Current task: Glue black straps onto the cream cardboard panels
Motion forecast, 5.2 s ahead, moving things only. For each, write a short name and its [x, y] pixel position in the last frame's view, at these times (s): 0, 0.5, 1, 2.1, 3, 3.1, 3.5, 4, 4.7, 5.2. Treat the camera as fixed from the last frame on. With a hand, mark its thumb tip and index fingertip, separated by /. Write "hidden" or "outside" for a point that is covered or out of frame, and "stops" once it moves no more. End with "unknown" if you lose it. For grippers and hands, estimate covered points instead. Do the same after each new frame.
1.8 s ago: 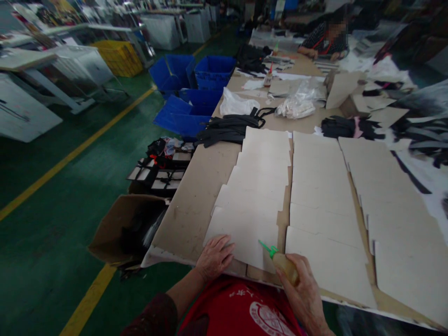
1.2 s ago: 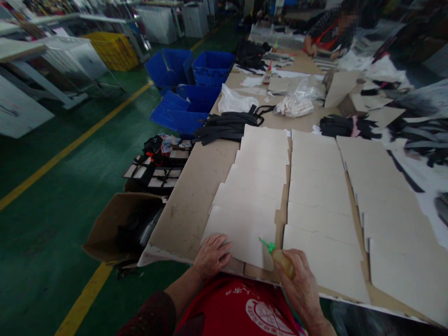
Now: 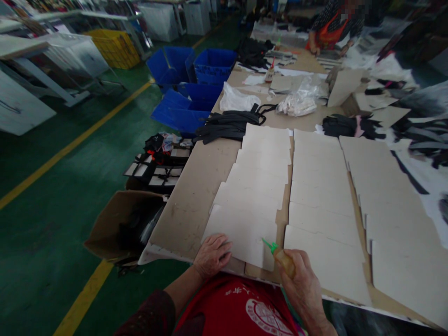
glue squeeze bottle with green nozzle: [283, 260] [268, 251] [236, 240] [266, 228] [283, 226] [283, 226] [276, 224] [260, 218] [240, 210] [244, 210]
left hand: [228, 253]/[232, 245] [214, 235]/[220, 227] [210, 221]/[217, 213] [211, 219]/[216, 213] [213, 215]/[220, 207] stops
right hand: [281, 263]/[282, 253] [266, 253]/[272, 244] [235, 243]/[237, 234] [264, 228]/[272, 224] [279, 227]/[284, 220] [280, 227]/[283, 221] [274, 225]/[278, 219] unknown

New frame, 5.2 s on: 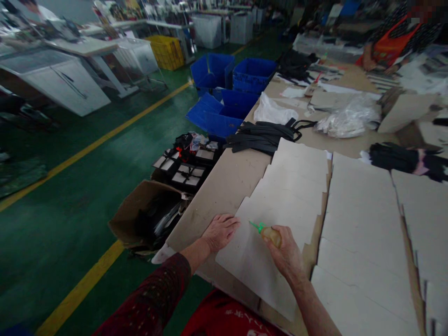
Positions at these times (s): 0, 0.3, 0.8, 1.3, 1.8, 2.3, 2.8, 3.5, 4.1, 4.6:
glue squeeze bottle with green nozzle: [270, 235] [283, 231] [332, 243] [323, 232] [325, 233] [294, 212] [281, 205] [292, 204] [333, 208] [330, 198]
right hand: [268, 237]/[271, 229] [281, 228]/[287, 225] [328, 240]/[338, 240] [320, 231]/[326, 228] [321, 232]/[326, 228] [291, 213]/[298, 209] [279, 206]/[281, 201] [291, 201]/[296, 200] [330, 206]/[337, 205] [329, 199]/[332, 196]

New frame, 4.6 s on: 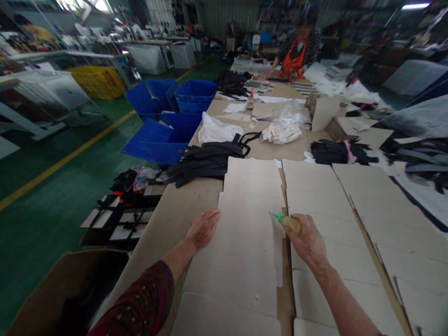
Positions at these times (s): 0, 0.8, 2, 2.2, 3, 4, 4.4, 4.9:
glue squeeze bottle with green nozzle: [290, 223] [254, 219] [268, 206] [288, 199] [288, 194] [250, 192] [252, 190] [267, 182]
left hand: [217, 222]/[223, 215] [216, 223]/[223, 216] [216, 219]/[220, 212] [220, 203]/[227, 195] [221, 199]/[228, 193] [221, 200]/[229, 194] [221, 201]/[229, 194] [222, 196]/[227, 186]
right hand: [288, 225]/[291, 219] [251, 221]/[257, 212] [264, 204]/[272, 201] [284, 199]/[292, 195] [286, 193]/[289, 190] [248, 194]/[249, 188] [251, 193]/[251, 187] [263, 181]/[270, 177]

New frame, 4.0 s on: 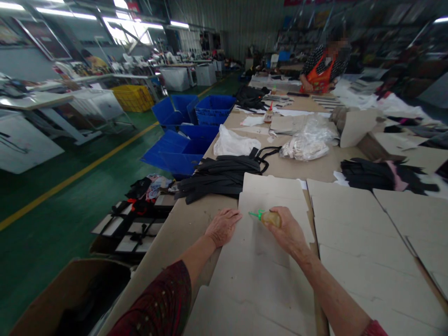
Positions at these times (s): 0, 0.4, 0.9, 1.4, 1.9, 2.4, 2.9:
glue squeeze bottle with green nozzle: [270, 218] [273, 217] [292, 207] [314, 200] [309, 194] [306, 194] [274, 193]
left hand: [235, 224]/[244, 216] [235, 224]/[244, 216] [236, 219]/[242, 207] [241, 210]/[246, 201] stops
right hand: [268, 221]/[269, 213] [272, 220]/[272, 213] [287, 206]/[295, 201] [309, 200]/[317, 194] [306, 194]/[310, 191] [301, 193]/[307, 189] [271, 195]/[274, 187]

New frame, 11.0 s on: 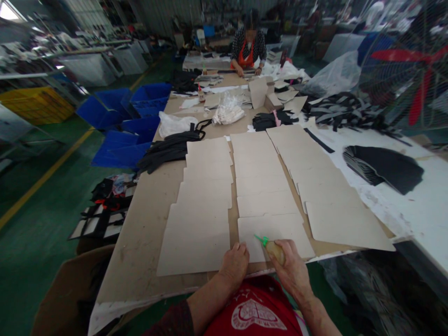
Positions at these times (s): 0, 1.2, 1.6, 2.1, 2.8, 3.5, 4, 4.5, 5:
glue squeeze bottle with green nozzle: [275, 250] [317, 257] [316, 252] [311, 250] [306, 213] [308, 211] [282, 210] [271, 212] [273, 211]
left hand: [245, 258]/[247, 253] [240, 230]/[245, 226] [240, 230]/[244, 229] [241, 229]/[244, 230] [241, 227]/[245, 226] [238, 228]/[245, 225] [238, 230]/[246, 219] stops
right hand: [273, 253]/[273, 244] [313, 257]/[320, 251] [312, 252]/[318, 246] [308, 250]/[314, 245] [303, 215]/[305, 209] [306, 212]/[305, 207] [281, 212]/[281, 205] [270, 214]/[268, 208] [271, 215]/[270, 208]

